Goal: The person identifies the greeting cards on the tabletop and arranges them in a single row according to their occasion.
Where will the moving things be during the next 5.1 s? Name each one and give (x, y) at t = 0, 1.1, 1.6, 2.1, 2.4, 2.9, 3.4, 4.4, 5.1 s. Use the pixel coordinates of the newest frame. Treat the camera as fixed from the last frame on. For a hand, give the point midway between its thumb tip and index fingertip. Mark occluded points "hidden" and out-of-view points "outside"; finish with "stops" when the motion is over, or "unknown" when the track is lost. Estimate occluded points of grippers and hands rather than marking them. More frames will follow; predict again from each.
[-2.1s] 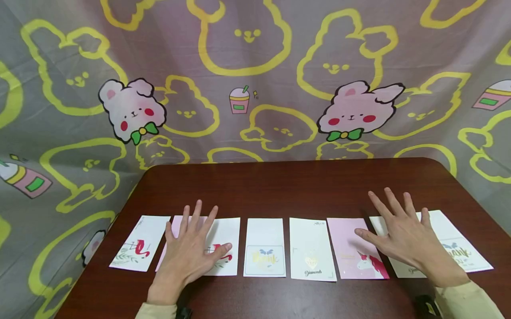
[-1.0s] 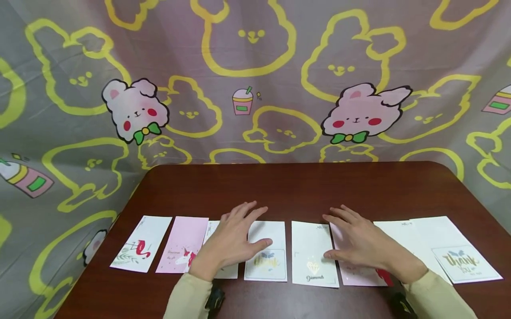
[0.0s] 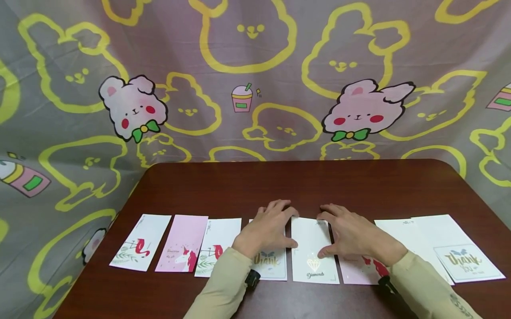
white diamond greeting card: (313, 250) (307, 233) (295, 212) (277, 206) (266, 204) (248, 198) (226, 191) (188, 184) (170, 184)
left hand: (298, 231) (301, 217) (281, 201) (262, 200) (251, 200) (234, 197) (214, 191) (174, 189) (157, 192)
right hand: (317, 237) (316, 221) (310, 206) (293, 201) (282, 199) (261, 198) (239, 193) (199, 191) (182, 196)

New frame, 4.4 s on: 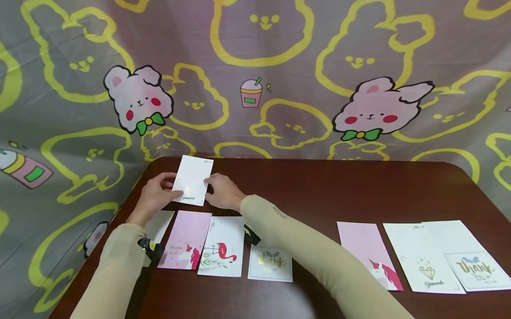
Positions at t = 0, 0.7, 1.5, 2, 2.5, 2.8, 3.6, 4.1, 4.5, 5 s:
white diamond greeting card: (192, 180) (174, 179) (176, 183) stops
left hand: (178, 184) (161, 187) (163, 191) (161, 190) (173, 180) (179, 182) (201, 191) (217, 193) (232, 194) (250, 196)
right hand: (204, 187) (186, 192) (184, 191) (190, 192) (221, 188) (237, 186) (274, 186) (298, 186) (318, 184) (340, 188)

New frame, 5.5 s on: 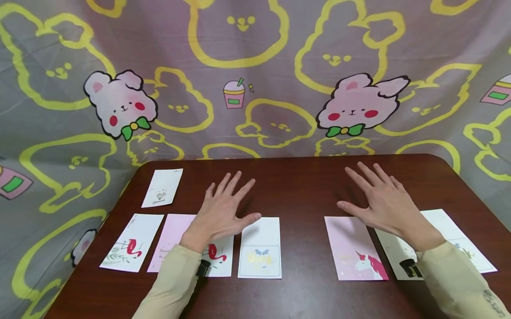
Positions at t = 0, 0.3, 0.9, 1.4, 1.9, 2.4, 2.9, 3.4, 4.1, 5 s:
white diamond greeting card: (400, 249) (400, 249) (400, 249) (400, 249) (400, 249) (400, 249) (399, 242) (404, 243) (405, 240) (402, 232)
left hand: (256, 197) (266, 199) (294, 207) (335, 220) (367, 222) (377, 222) (379, 225) (384, 222) (390, 221) (385, 213)
right hand: (344, 188) (351, 191) (373, 201) (389, 215) (397, 226) (399, 230) (395, 229) (397, 227) (400, 228) (406, 219)

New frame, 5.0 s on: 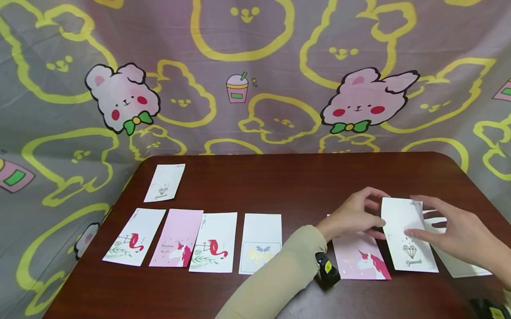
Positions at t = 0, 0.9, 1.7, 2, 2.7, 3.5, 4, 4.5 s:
white diamond greeting card: (407, 234) (383, 212) (347, 198) (334, 194) (309, 192) (282, 189) (268, 187) (252, 183)
left hand: (389, 212) (360, 192) (328, 187) (315, 184) (291, 182) (267, 180) (253, 180) (237, 177)
right hand: (411, 218) (403, 197) (369, 187) (354, 185) (328, 183) (298, 185) (281, 184) (264, 178)

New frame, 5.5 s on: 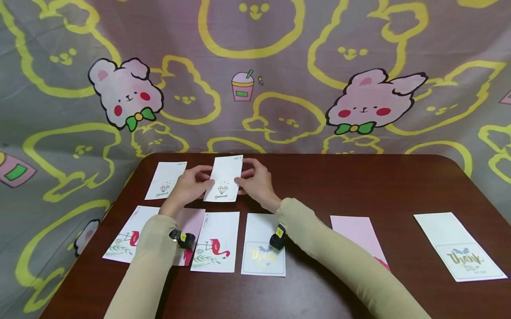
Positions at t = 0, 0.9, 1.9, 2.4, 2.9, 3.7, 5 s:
white diamond greeting card: (224, 178) (204, 178) (192, 178) stops
pink unicorn greeting card: (189, 230) (189, 230) (189, 230) (189, 230) (189, 230) (189, 230) (179, 234)
left hand: (210, 173) (175, 178) (177, 179) (178, 179) (176, 177) (175, 205) (176, 215)
right hand: (237, 169) (214, 174) (205, 175) (207, 179) (206, 176) (209, 195) (203, 217)

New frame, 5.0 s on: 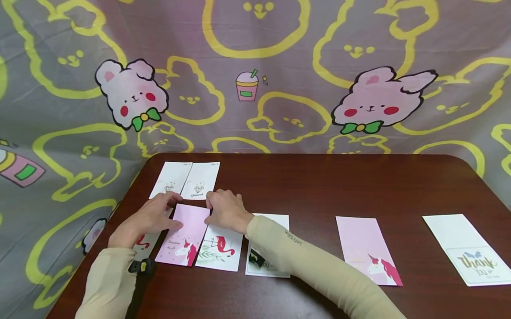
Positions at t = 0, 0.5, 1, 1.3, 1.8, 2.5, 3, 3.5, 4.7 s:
pink unicorn greeting card: (183, 234) (182, 232) (179, 229) (185, 209) (211, 194) (233, 182) (239, 177) (237, 178) (236, 180)
left hand: (181, 215) (178, 215) (173, 211) (172, 195) (195, 180) (221, 172) (227, 171) (226, 173) (226, 178)
right hand: (207, 217) (209, 216) (206, 210) (208, 194) (229, 185) (248, 175) (250, 174) (247, 175) (246, 179)

